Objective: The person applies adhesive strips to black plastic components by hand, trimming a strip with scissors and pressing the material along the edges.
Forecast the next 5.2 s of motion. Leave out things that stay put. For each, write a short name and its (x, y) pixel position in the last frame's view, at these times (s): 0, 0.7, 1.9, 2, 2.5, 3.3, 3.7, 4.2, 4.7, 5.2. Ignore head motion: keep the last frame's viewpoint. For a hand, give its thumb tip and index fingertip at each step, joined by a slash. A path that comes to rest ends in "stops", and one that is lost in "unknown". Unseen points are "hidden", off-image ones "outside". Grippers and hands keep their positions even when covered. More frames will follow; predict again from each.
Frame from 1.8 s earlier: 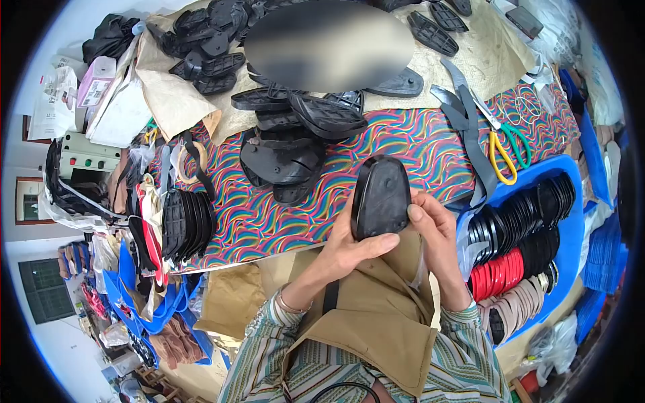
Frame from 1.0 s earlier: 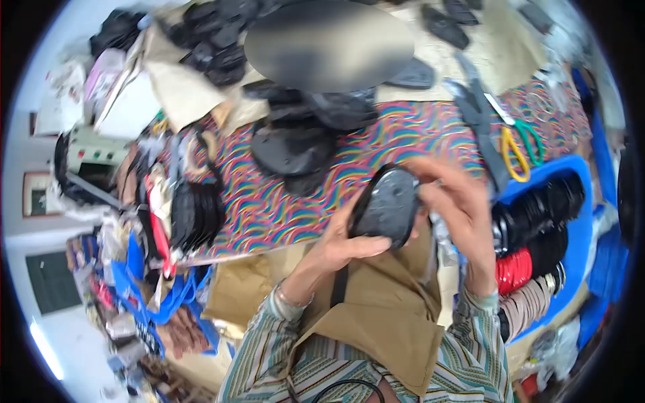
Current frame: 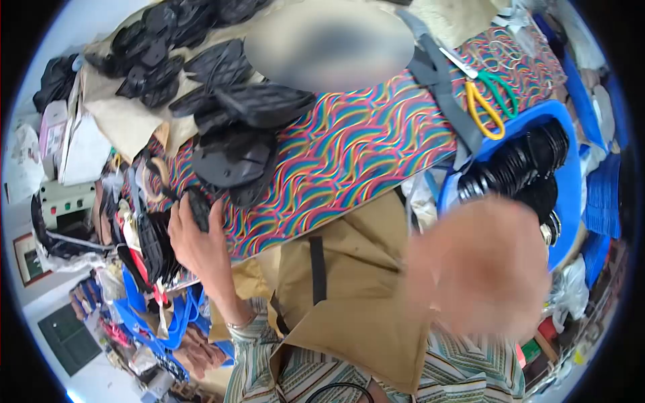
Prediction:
black plastic sole piece: (340, 41) (340, 41) (340, 41) (340, 41) (340, 41) (340, 41) (340, 41) (340, 41) (348, 22) (356, 30)
dark gray adhesive strip: (450, 101) (453, 101) (540, 105) (584, 135) (449, 158) (350, 129) (443, 199) (428, 141) (417, 165) (430, 116)
left hand: (212, 206)/(186, 196) (430, 108)/(435, 86) (434, 91)/(435, 71) (432, 87)/(432, 65) (457, 152)/(468, 123) (260, 76)/(268, 77) (360, 229)/(380, 198) (428, 116)/(426, 105) (362, 30)/(346, 7) (316, 38)/(309, 4)
right hand: (453, 244)/(439, 232) (454, 85)/(455, 81) (553, 106)/(567, 97) (601, 136)/(613, 130) (453, 174)/(484, 130) (436, 196)/(432, 196) (504, 196)/(505, 189) (442, 110)/(429, 101) (397, 80)/(395, 65) (437, 85)/(420, 81)

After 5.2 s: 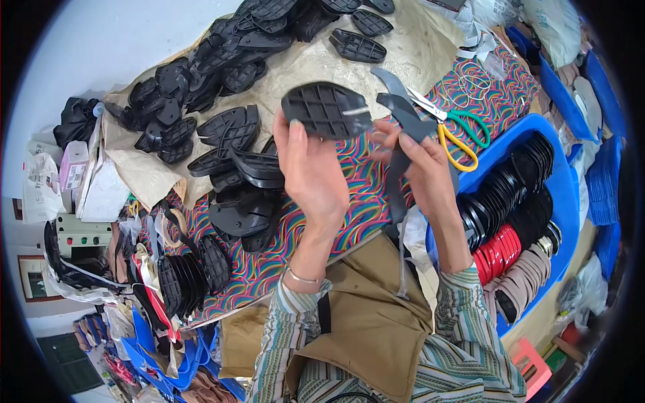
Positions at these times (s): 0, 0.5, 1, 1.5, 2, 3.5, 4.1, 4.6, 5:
black plastic sole piece: (326, 111) (353, 235) (354, 233) (360, 232) (362, 231) (359, 255) (357, 292) (366, 284) (365, 281)
dark gray adhesive strip: (399, 166) (389, 208) (403, 208) (385, 213) (382, 215) (384, 227) (378, 260) (372, 248) (370, 248)
left hand: (296, 127)/(291, 93) (342, 210)/(338, 184) (345, 218)/(339, 196) (351, 213)/(348, 192) (352, 211)/(353, 191) (311, 232)/(330, 197) (372, 279)/(385, 228) (370, 270)/(374, 216) (368, 268)/(376, 236)
right hand: (400, 140)/(387, 139) (382, 200)/(374, 201) (402, 199)/(392, 202) (380, 201)/(378, 209) (382, 205)/(379, 203) (386, 240)/(373, 229) (394, 266)/(382, 252) (406, 235)/(400, 225) (417, 236)/(410, 227)

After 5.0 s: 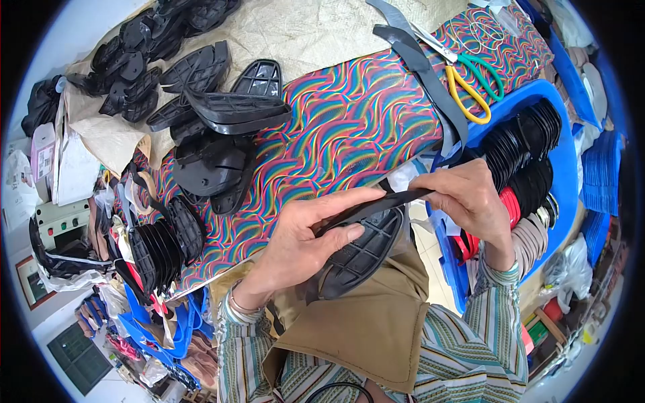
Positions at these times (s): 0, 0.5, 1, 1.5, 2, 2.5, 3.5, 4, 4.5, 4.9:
black plastic sole piece: (361, 249) (351, 217) (357, 186) (364, 170) (360, 171) (362, 176) (405, 166) (393, 158) (394, 156) (385, 156)
dark gray adhesive strip: (368, 209) (390, 185) (386, 173) (369, 113) (349, 117) (350, 122) (413, 111) (403, 106) (410, 109) (398, 104)
left hand: (366, 237)/(377, 195) (350, 204)/(341, 157) (348, 167)/(331, 126) (346, 161)/(330, 121) (340, 161)/(313, 121) (345, 164)/(314, 126) (376, 183)/(366, 145) (373, 180)/(362, 146) (376, 177)/(366, 144) (367, 174)/(359, 144)
right hand: (426, 196)/(419, 184) (413, 215)/(413, 203) (392, 213)/(385, 201) (383, 217)/(372, 201) (374, 238)/(363, 218) (390, 185)/(385, 178) (428, 146)/(432, 142) (405, 149)/(408, 138) (389, 161)/(394, 160) (389, 169)/(392, 168)

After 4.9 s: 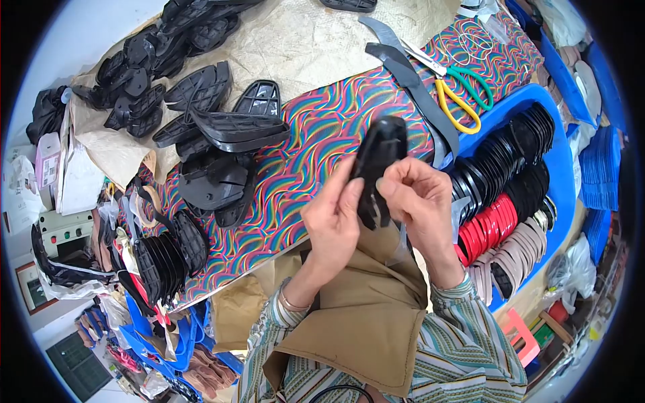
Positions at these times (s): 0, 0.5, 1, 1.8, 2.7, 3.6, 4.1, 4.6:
black plastic sole piece: (378, 169) (382, 166) (386, 166) (387, 176) (370, 204) (363, 211) (346, 186) (330, 180)
dark gray adhesive strip: (388, 121) (392, 121) (400, 122) (400, 124) (375, 158) (369, 161) (333, 140) (306, 131)
left hand: (361, 187)/(353, 159) (360, 187)/(353, 158) (367, 187)/(359, 154) (353, 186)/(349, 158) (363, 179)/(362, 166) (363, 184)/(363, 174) (321, 172)/(320, 157) (296, 166)/(300, 150)
right hand: (381, 181)/(384, 181) (376, 172)/(376, 166) (378, 170)/(384, 169) (418, 169)/(417, 162) (394, 185)/(393, 176) (384, 176)/(377, 152) (371, 202)/(369, 165) (371, 216)/(371, 195)

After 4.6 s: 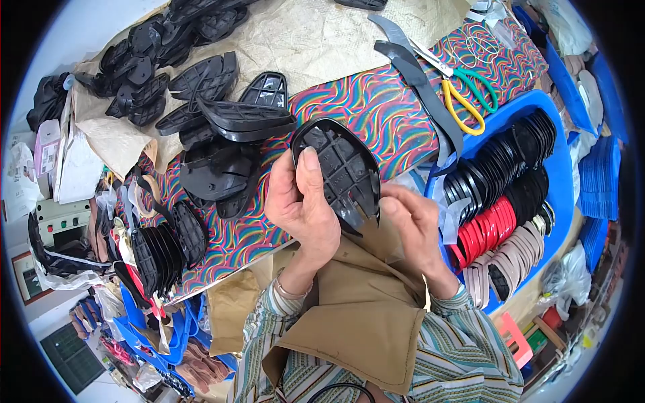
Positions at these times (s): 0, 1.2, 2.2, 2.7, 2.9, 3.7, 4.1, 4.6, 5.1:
black plastic sole piece: (338, 173) (347, 183) (352, 169) (369, 167) (365, 170) (368, 167) (371, 192) (365, 193) (355, 203)
dark gray adhesive strip: (315, 123) (352, 179) (357, 149) (374, 162) (373, 163) (371, 163) (374, 180) (365, 247) (360, 254)
left hand: (305, 157)/(309, 142) (337, 185)/(342, 165) (355, 176)/(333, 147) (346, 184)/(361, 157) (345, 184)/(370, 163) (346, 179)/(361, 160) (368, 185)/(369, 171) (353, 177)/(348, 150) (330, 178)/(333, 174)
right hand: (376, 212)/(376, 190) (380, 183)/(370, 162) (387, 174)/(384, 155) (397, 168)/(398, 149) (395, 172)/(397, 162) (390, 172)/(396, 158) (408, 183)/(422, 179) (400, 191)/(390, 177) (386, 195)/(384, 177)

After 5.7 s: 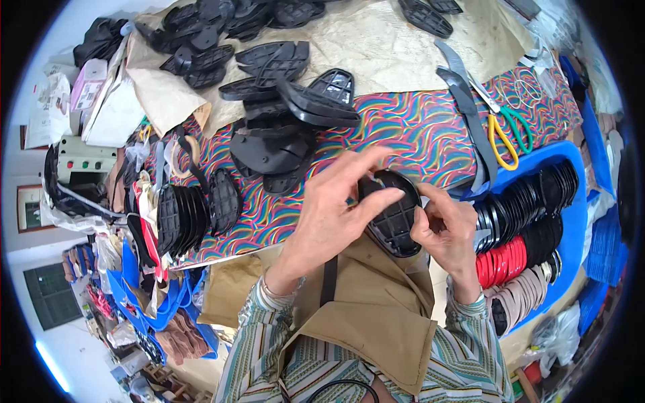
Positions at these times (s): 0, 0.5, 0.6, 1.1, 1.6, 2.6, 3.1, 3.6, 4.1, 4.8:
black plastic sole piece: (391, 214) (357, 226) (349, 238) (190, 205) (193, 201) (232, 193) stops
dark gray adhesive strip: (403, 253) (383, 198) (379, 217) (187, 161) hidden hidden hidden hidden hidden hidden
dark gray adhesive strip: (475, 126) (475, 126) (475, 126) (475, 126) (475, 126) (462, 134) (442, 157) (420, 176) (413, 177) (426, 178)
left hand: (390, 177)/(386, 175) (345, 202)/(345, 186) (334, 213)/(335, 197) (188, 220)/(181, 209) (201, 208)/(198, 199) (441, 153)/(442, 141) (439, 154)/(440, 139) (392, 132)/(399, 126) (409, 159)/(410, 160) (420, 163)/(424, 157)
right hand: (420, 209)/(418, 184) (395, 220)/(397, 195) (389, 225)/(389, 200) (398, 200)/(391, 191) (453, 166)/(449, 156) (463, 132)/(473, 118) (444, 162)/(449, 144) (428, 203)/(430, 196) (426, 187)/(436, 178) (432, 173)/(437, 166)

